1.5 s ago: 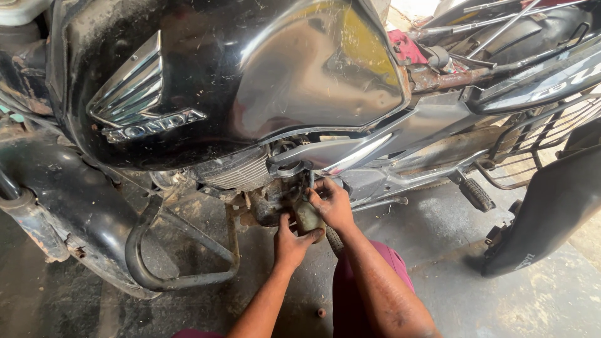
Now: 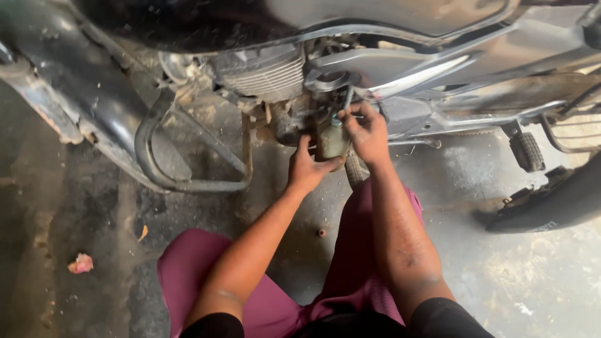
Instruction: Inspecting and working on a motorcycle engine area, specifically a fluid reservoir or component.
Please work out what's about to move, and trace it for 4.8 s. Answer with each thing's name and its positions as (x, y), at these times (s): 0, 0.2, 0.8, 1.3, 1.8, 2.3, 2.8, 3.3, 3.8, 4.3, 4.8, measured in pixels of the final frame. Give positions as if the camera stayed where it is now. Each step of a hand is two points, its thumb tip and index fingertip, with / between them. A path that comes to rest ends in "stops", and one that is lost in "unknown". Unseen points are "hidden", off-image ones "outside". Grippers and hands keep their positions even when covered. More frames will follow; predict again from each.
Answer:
right hand: (342, 115)/(343, 113) (341, 114)/(343, 115) (341, 111)/(343, 111) (341, 112)/(344, 112) (341, 112)/(343, 113) (349, 106)/(346, 114) (355, 104)/(346, 112) (352, 105)/(348, 114) (341, 113)/(347, 110) stops

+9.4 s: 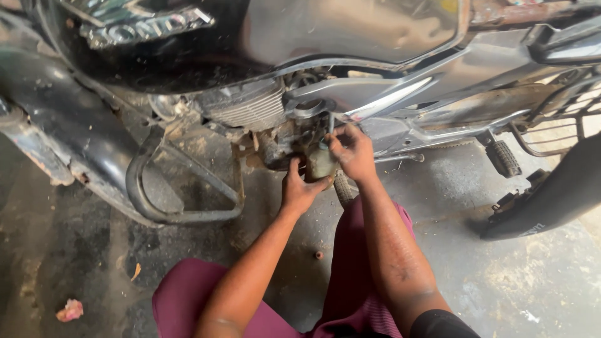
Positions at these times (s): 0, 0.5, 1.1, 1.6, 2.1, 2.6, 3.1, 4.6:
right hand: (327, 139)/(332, 138) (329, 135)/(330, 137) (323, 133)/(330, 132) (326, 132)/(330, 134) stops

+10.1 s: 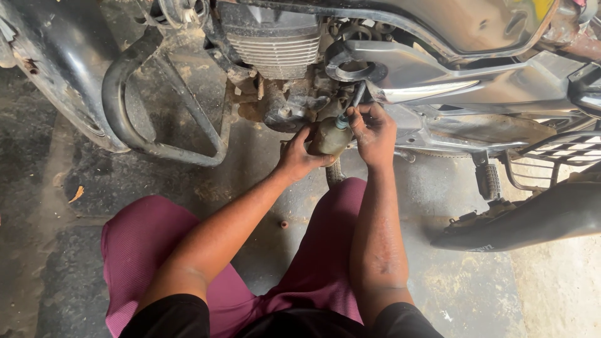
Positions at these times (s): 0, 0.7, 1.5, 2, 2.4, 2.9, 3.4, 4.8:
grey rubber fuel hose: (359, 95) (360, 96) (356, 106) (348, 108) (348, 109) (348, 110) (347, 107) (353, 111)
right hand: (348, 111)/(352, 113) (349, 114)/(354, 113) (349, 121)/(355, 116) (342, 123)/(351, 117) (341, 125)/(349, 121) (340, 127)/(349, 120) (339, 127)/(347, 120) (346, 130)/(349, 131)

